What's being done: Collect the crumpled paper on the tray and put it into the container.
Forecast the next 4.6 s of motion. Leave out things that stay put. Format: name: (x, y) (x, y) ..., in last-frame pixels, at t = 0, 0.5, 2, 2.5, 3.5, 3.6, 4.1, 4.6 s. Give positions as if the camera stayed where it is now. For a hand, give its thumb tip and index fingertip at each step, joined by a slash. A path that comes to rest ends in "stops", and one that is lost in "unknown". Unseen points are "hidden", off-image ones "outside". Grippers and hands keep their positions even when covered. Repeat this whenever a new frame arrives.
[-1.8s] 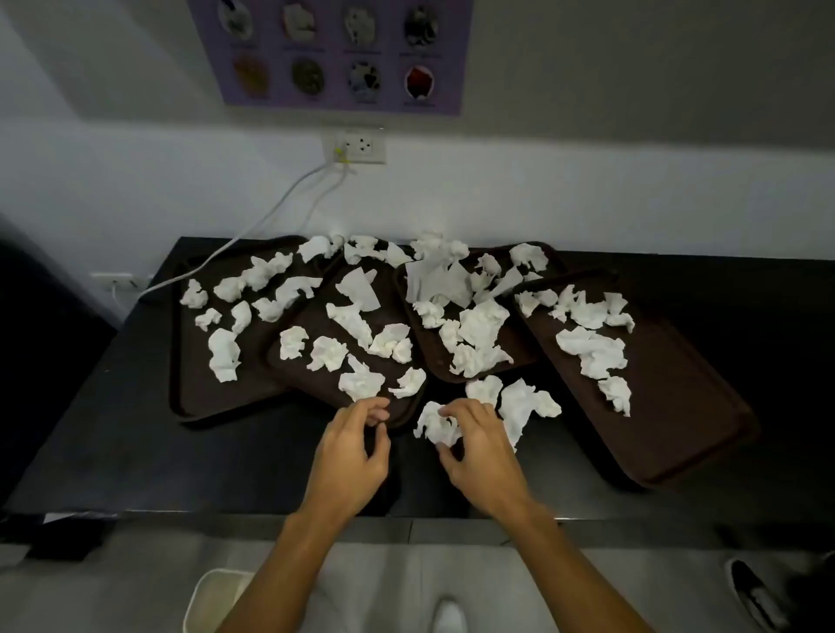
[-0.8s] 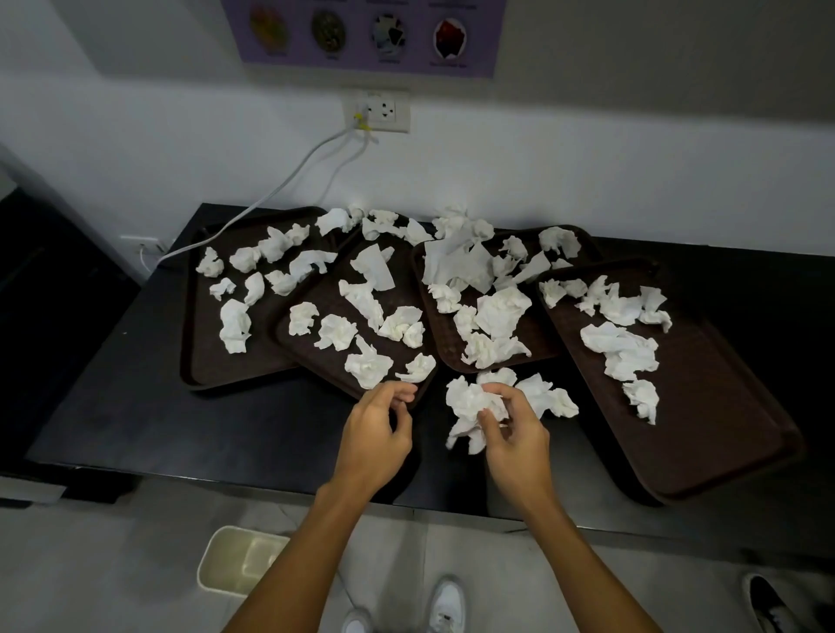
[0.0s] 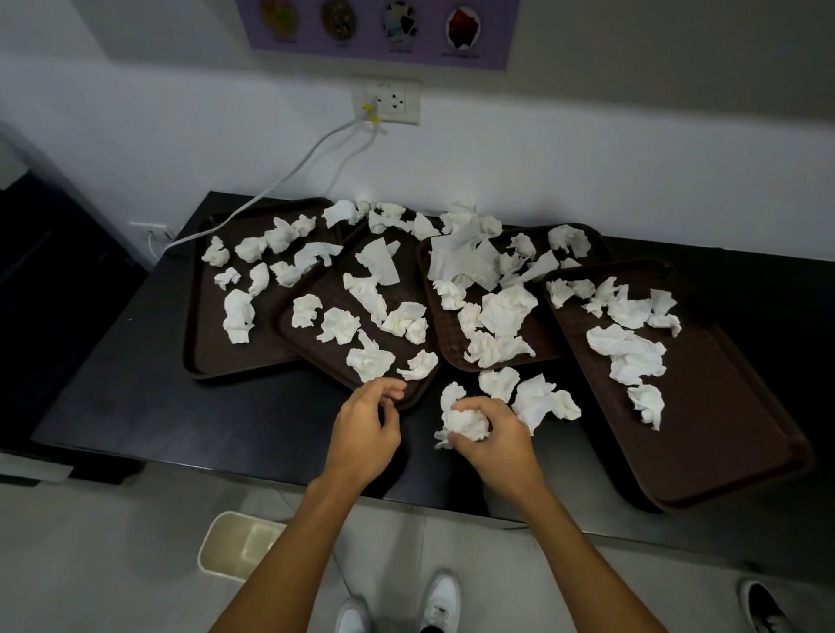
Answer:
crumpled white tissue: (462, 419) (455, 429) (438, 426) (283, 495) (240, 532) (244, 533) (243, 561) hidden
small crumpled white tissue: (419, 365) (419, 365) (353, 423) (203, 506) (194, 561) (199, 562) (210, 556) hidden
left hand: (386, 408)/(403, 390) (380, 406)/(395, 385) (357, 429)/(358, 405) (205, 511)/(204, 487) (195, 559)/(197, 555) (199, 559)/(202, 556) (208, 553)/(211, 551) (219, 579)/(218, 568)
right hand: (448, 437)/(455, 408) (451, 427)/(450, 408) (425, 427)/(422, 421) (271, 493)/(268, 478) (236, 548)/(230, 529) (242, 549)/(235, 530) (253, 551)/(257, 527) (259, 549)/(256, 535)

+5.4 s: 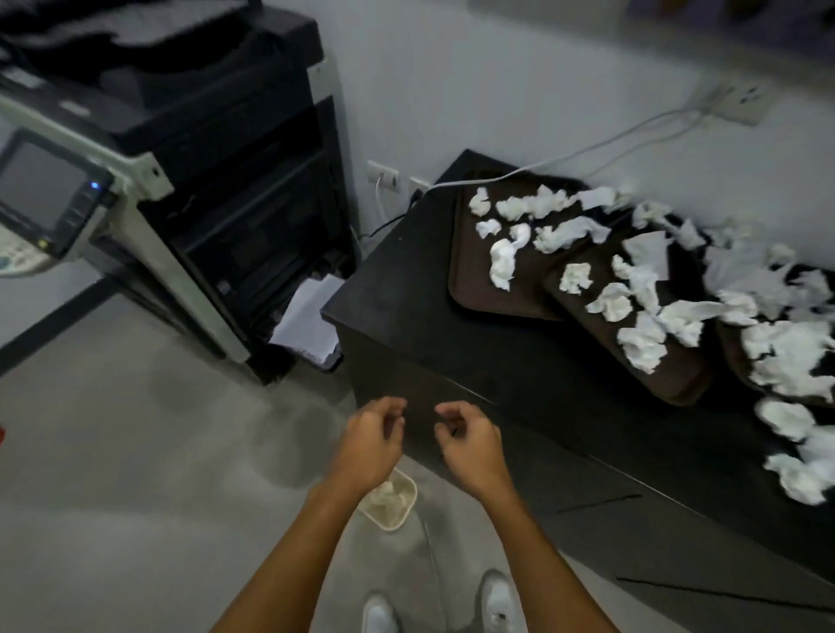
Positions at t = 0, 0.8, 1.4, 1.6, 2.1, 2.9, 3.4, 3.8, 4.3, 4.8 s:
crumpled white tissue: (796, 478) (796, 478) (767, 469) (757, 476) (772, 485) (801, 493) (763, 466) (669, 437) (473, 425) (384, 436)
crumpled white tissue: (784, 418) (784, 418) (784, 418) (784, 418) (784, 418) (751, 424) (702, 434) (614, 416) (405, 420) (325, 448)
left hand: (399, 421)/(405, 404) (716, 393)/(728, 373) (784, 433)/(798, 417) (769, 435)/(784, 419) (785, 437)/(812, 421) (761, 443)/(761, 421) (717, 455)/(715, 430) (635, 435)/(629, 411) (414, 431)/(406, 407) (335, 445)/(332, 431)
right hand: (439, 429)/(435, 411) (801, 417)/(800, 397) (792, 500)/(802, 452) (789, 499)/(797, 457) (814, 493)/(809, 480) outside (814, 478)/(809, 467) (707, 447)/(705, 439) (475, 432)/(478, 421) (380, 439)/(380, 429)

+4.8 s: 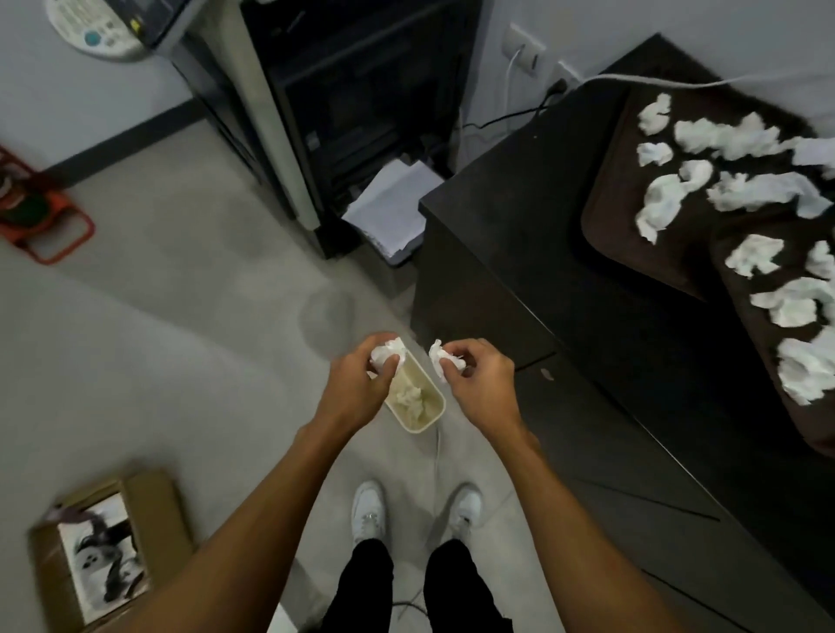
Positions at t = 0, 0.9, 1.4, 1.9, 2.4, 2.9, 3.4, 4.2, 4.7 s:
crumpled white tissue: (445, 359) (398, 376) hidden hidden hidden hidden hidden hidden hidden
crumpled white tissue: (386, 354) (371, 372) (396, 373) hidden hidden hidden hidden hidden hidden
left hand: (399, 356)/(398, 339) (376, 372)/(376, 364) (400, 374)/(397, 363) (389, 390)/(389, 381) (414, 366)/(420, 351) (560, 357)/(571, 334) outside outside outside
right hand: (444, 363)/(446, 353) (403, 379)/(406, 368) (424, 397)/(424, 383) (429, 387)/(430, 373) (456, 375)/(455, 354) (612, 393)/(624, 357) outside outside outside

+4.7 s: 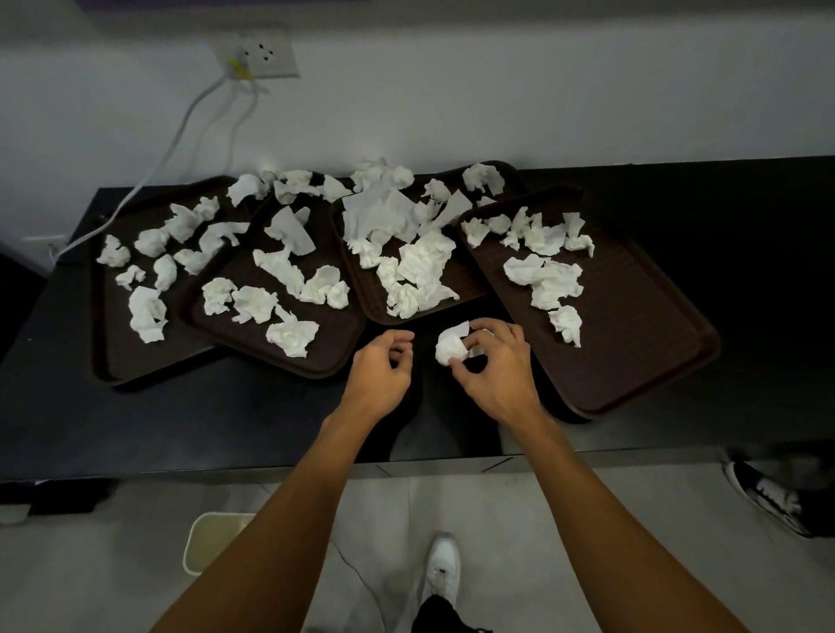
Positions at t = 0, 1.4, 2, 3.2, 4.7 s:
crumpled white tissue: (453, 345) (481, 343) (281, 413) (166, 540) hidden
small crumpled white tissue: hidden (421, 357) (206, 451) (112, 589) hidden
left hand: (406, 353)/(410, 337) (429, 364)/(423, 353) (214, 451)/(217, 444) (111, 588)/(115, 585) (198, 568)/(194, 559)
right hand: (453, 364)/(464, 352) (480, 356)/(484, 332) (269, 434)/(270, 409) (154, 555)/(153, 541) (233, 529)/(229, 522)

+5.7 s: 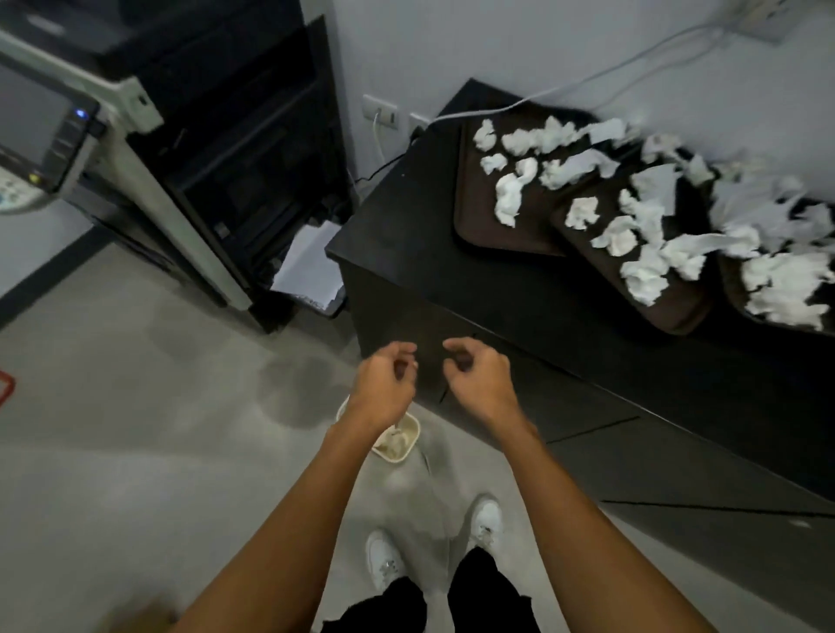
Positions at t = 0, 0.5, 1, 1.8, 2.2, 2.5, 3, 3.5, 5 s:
crumpled white tissue: outside outside outside outside outside outside outside outside (454, 346)
large crumpled white tissue: outside outside outside outside outside outside outside outside (397, 354)
left hand: (412, 365)/(414, 350) (599, 298)/(603, 282) outside outside outside outside outside outside (403, 358)/(407, 339)
right hand: (447, 363)/(444, 344) (648, 314)/(654, 289) outside outside outside outside outside outside (457, 353)/(456, 336)

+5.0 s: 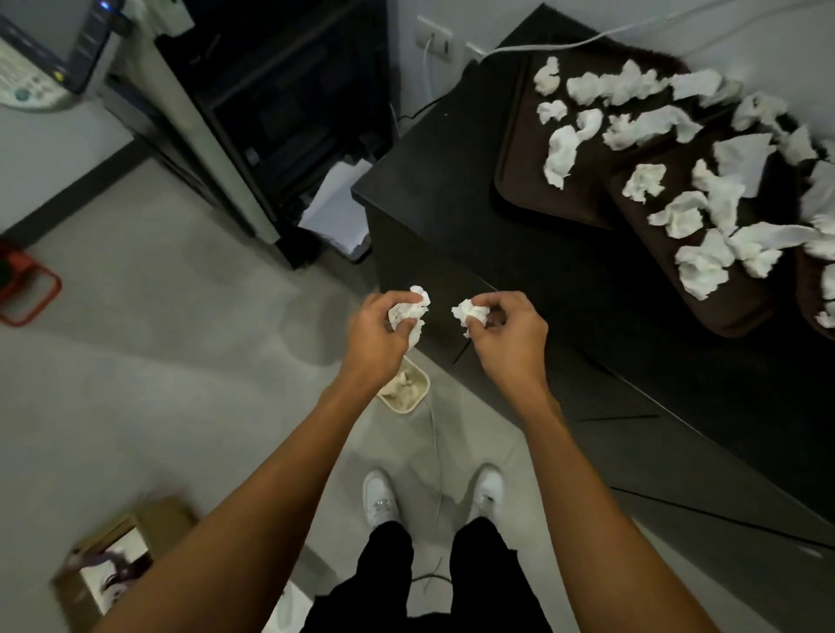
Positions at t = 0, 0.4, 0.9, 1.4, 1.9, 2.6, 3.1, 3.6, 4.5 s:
crumpled white tissue: (470, 313) (419, 329) (400, 355) hidden hidden hidden hidden hidden hidden
large crumpled white tissue: (410, 312) (375, 339) (369, 357) (371, 366) hidden hidden hidden hidden hidden
left hand: (414, 318)/(421, 299) (378, 339)/(381, 330) (370, 355)/(370, 350) (375, 367)/(376, 361) (396, 385)/(391, 374) (390, 360)/(396, 355) (488, 293)/(497, 281) (734, 255)/(748, 237) (723, 282)/(735, 260)
right hand: (471, 321)/(473, 303) (424, 341)/(423, 331) (398, 363)/(400, 353) (416, 387)/(419, 367) (417, 390)/(418, 372) (423, 366)/(421, 350) (523, 317)/(521, 297) (789, 291)/(795, 267) outside

